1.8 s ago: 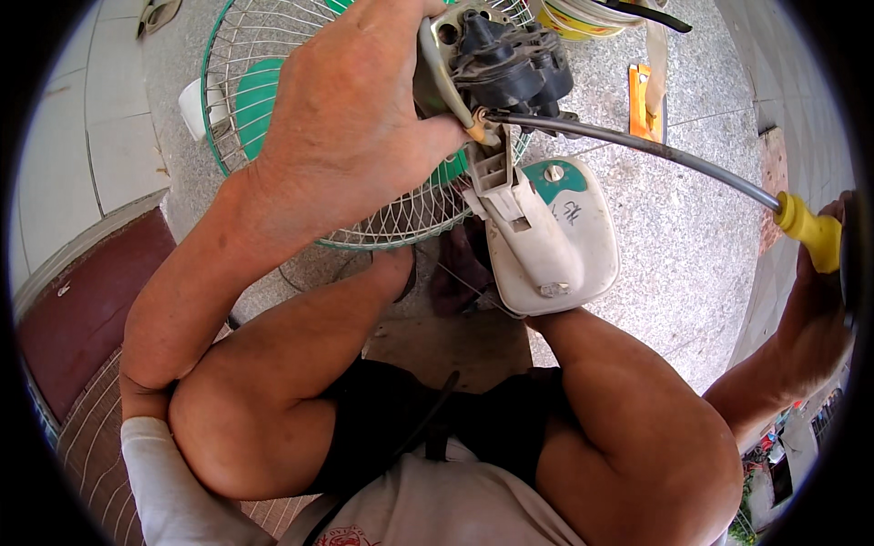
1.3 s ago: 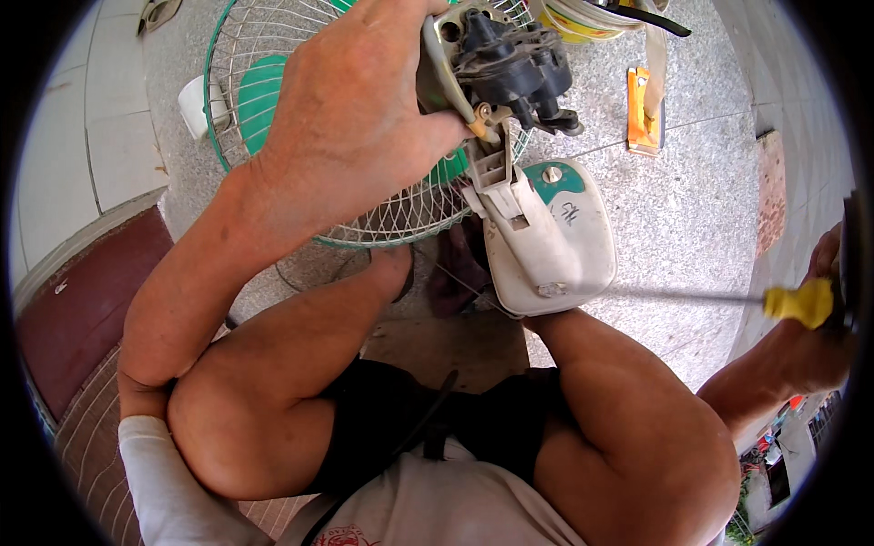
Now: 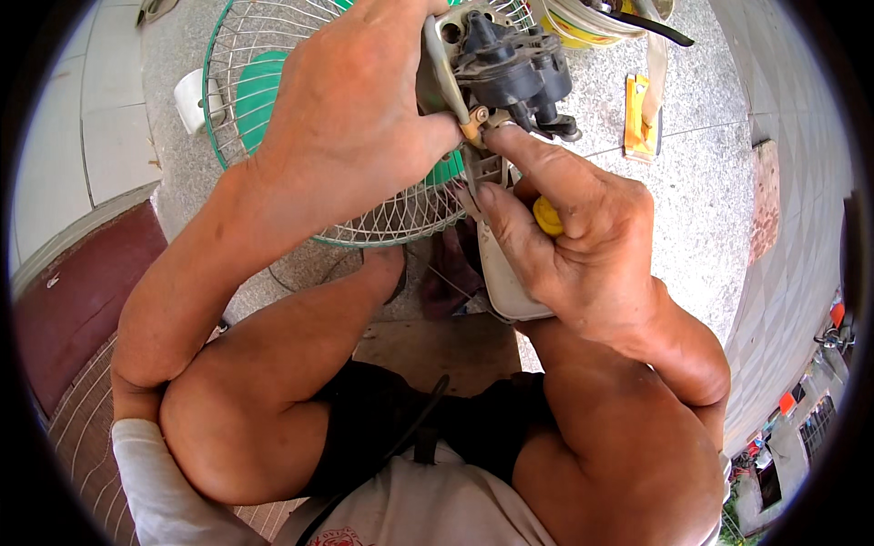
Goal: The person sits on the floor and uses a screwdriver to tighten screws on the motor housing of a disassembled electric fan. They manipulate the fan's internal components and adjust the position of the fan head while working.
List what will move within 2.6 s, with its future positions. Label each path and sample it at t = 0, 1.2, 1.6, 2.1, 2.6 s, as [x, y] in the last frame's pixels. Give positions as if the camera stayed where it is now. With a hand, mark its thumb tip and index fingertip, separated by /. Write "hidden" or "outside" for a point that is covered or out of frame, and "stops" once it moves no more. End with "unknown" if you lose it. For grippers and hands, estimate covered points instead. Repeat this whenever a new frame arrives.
white and green electric fan with exposed motor: [464, 100] [448, 88] stops
left hand: [470, 111]/[459, 21] [446, 99]/[439, 19] [442, 97]/[437, 18] [451, 106]/[439, 26] [460, 98]/[466, 2]
right hand: [494, 194]/[498, 136] [532, 150]/[490, 97] [527, 148]/[489, 98] [527, 157]/[488, 97] [527, 161]/[488, 100]

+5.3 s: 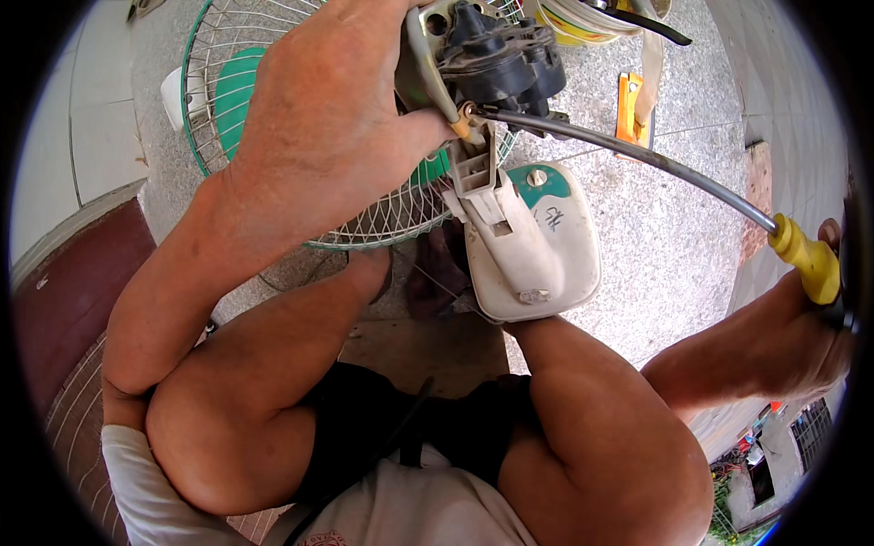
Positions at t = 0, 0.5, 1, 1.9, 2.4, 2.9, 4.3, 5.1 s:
yellow-handled screwdriver: hidden [730, 206] [734, 186] [734, 185] [734, 185] [733, 185] [733, 187] hidden
white and green electric fan with exposed motor: [448, 96] [435, 93] [434, 94] [431, 97] [428, 97] stops
left hand: [475, 128]/[454, 15] [438, 113]/[434, 11] [466, 125]/[427, 23] [469, 131]/[435, 19] [463, 126]/[430, 21] [464, 124]/[431, 14] [455, 122]/[429, 13] [423, 109]/[422, 10]

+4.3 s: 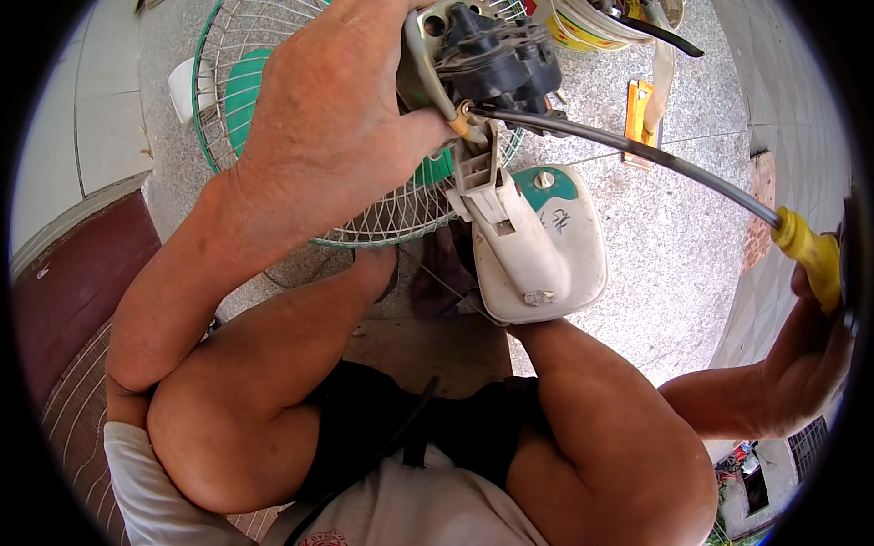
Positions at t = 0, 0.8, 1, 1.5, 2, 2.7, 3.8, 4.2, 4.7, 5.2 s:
yellow-handled screwdriver: [740, 197] hidden hidden hidden [772, 294] hidden hidden hidden hidden hidden
white and green electric fan with exposed motor: [447, 98] [441, 98] [444, 98] [447, 99] [456, 95] [469, 95] [459, 90] [461, 86] [462, 95] [445, 111]
left hand: [472, 124]/[450, 14] [439, 110]/[444, 11] [441, 109]/[449, 11] [472, 123]/[452, 11] [455, 109]/[467, 7] [450, 109]/[450, 29] [424, 81]/[396, 32] [432, 96]/[406, 34] [427, 102]/[414, 30] [420, 115]/[429, 21]

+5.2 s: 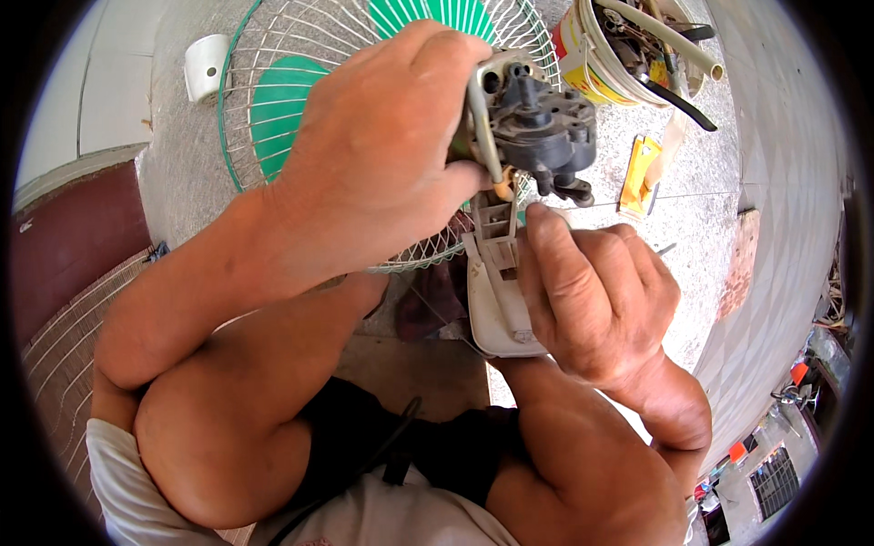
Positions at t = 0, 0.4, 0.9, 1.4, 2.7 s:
yellow-handled screwdriver: hidden [540, 305] [569, 305] [523, 270] [523, 280]
left hand: [462, 146]/[498, 58] [457, 145]/[490, 57] [458, 148]/[488, 58] [455, 149]/[482, 58] [478, 157]/[507, 49]
right hand: [553, 245]/[549, 201] [500, 271]/[534, 187] [542, 243]/[552, 193] [490, 232]/[509, 192] [509, 220]/[523, 190]

